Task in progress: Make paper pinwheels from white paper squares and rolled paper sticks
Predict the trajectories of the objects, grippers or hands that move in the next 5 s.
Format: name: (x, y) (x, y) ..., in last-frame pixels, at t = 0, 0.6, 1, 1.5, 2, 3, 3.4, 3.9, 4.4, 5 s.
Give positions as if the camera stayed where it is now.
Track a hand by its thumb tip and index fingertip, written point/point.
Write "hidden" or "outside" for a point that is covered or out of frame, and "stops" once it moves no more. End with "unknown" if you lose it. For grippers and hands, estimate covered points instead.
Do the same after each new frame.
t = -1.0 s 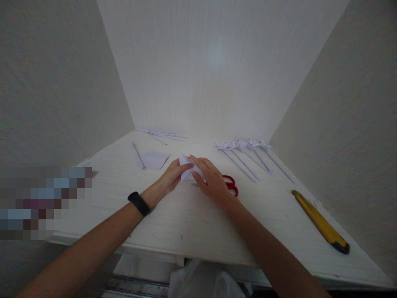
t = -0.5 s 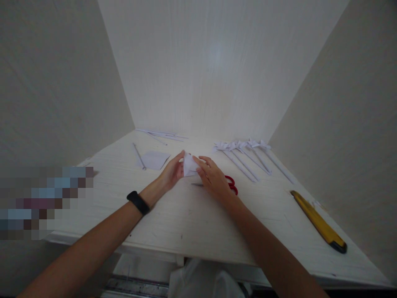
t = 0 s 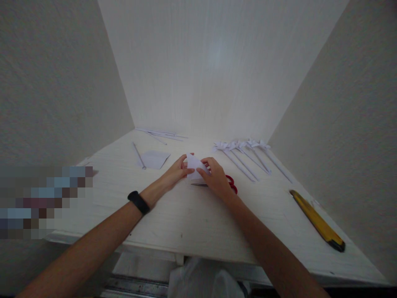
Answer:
creased white paper square: (195, 166) (203, 165) (206, 161) stops
left hand: (197, 171)/(195, 155) (198, 164)/(198, 167) (198, 165)/(198, 165) (199, 169)/(197, 166) (199, 169)/(198, 166) (199, 167)/(199, 160) (199, 168)/(198, 163) stops
right hand: (199, 168)/(200, 164) (205, 162)/(208, 167) (206, 160)/(210, 167) (206, 161)/(210, 168) (205, 162)/(209, 167) (205, 162)/(207, 168) (206, 161)/(206, 164) stops

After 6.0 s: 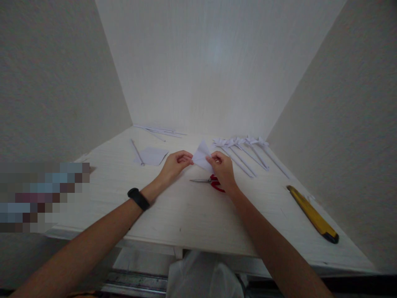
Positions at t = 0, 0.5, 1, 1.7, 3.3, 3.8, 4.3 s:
creased white paper square: (202, 155) (202, 157) (202, 158) (201, 162) (201, 157) (200, 165) (200, 164)
right hand: (207, 157)/(209, 161) (208, 157)/(209, 161) (207, 157)/(206, 159) (208, 157)/(203, 160) (205, 155)/(204, 148) (151, 220)/(132, 208) unknown

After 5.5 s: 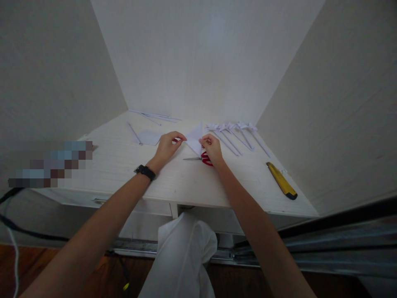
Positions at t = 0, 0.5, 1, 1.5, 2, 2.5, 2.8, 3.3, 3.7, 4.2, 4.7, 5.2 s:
creased white paper square: (195, 139) (194, 140) (194, 140) (194, 143) (194, 143) (193, 148) (197, 147) (196, 148) (195, 148) (195, 148) (196, 151) (198, 152)
left hand: (182, 140)/(186, 140) (183, 139)/(183, 142) (183, 142)/(183, 144) (184, 143)/(182, 146) (185, 143)/(183, 146) (184, 143)/(183, 144) (151, 134)/(138, 115) (126, 131)/(109, 115) (188, 139)/(189, 143) (187, 145)/(185, 148) (188, 148)/(186, 151) (190, 150)/(187, 153)
right hand: (200, 140)/(202, 142) (200, 141)/(202, 142) (200, 141)/(201, 143) (199, 138)/(201, 140) (199, 139)/(201, 141) (201, 139)/(203, 143) (205, 139)/(207, 142) (203, 139)/(204, 142) (202, 139)/(204, 142) (202, 137)/(202, 139) (205, 137)/(205, 139) (208, 135)/(208, 141)

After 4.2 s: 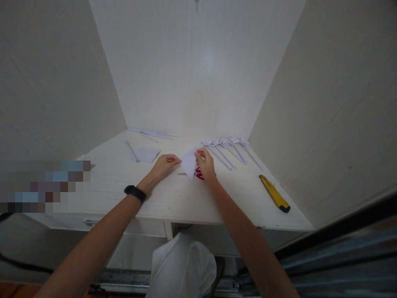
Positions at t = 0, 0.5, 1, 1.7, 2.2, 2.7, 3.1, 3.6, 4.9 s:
creased white paper square: (189, 164) (191, 167) (192, 168) (188, 160) (186, 156) (185, 155) (183, 150) stops
left hand: (182, 161)/(180, 164) (183, 164)/(181, 167) (185, 166)/(182, 169) (181, 159)/(180, 162) (179, 158)/(179, 160) (179, 157)/(178, 160) (177, 155)/(176, 157) stops
right hand: (196, 153)/(196, 155) (198, 153)/(198, 155) (201, 151)/(201, 156) (194, 157)/(195, 162) (191, 159)/(193, 164) (191, 159)/(195, 164) (190, 160)/(193, 164) (191, 161)/(192, 163) (190, 160)/(190, 153)

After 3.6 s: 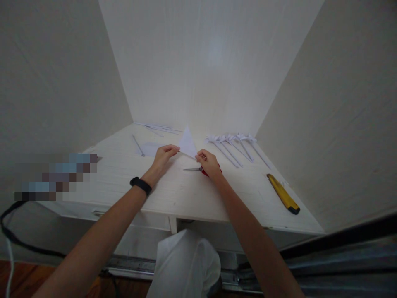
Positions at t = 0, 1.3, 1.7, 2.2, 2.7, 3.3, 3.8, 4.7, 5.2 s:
creased white paper square: (187, 144) (189, 145) (189, 148) (192, 145) (194, 149) (184, 145) (167, 136) (167, 133) (172, 115)
red-handled scissors: (202, 170) (202, 170) (202, 170) (202, 170) (202, 170) (202, 170) (204, 170) (203, 162) (205, 146)
left hand: (181, 150)/(180, 152) (181, 150)/(182, 152) (184, 152)/(184, 154) (183, 150)/(181, 151) (184, 151)/(183, 152) (172, 145)/(172, 146) (156, 142)/(157, 140) (154, 140)/(152, 140) (155, 122)/(153, 124)
right hand: (196, 157)/(197, 159) (195, 156)/(195, 149) (199, 152)/(195, 152) (199, 153)/(197, 155) (200, 150)/(199, 152) (205, 156)/(204, 160) (208, 169)/(205, 165) (203, 163)/(203, 161) (205, 145)/(198, 144)

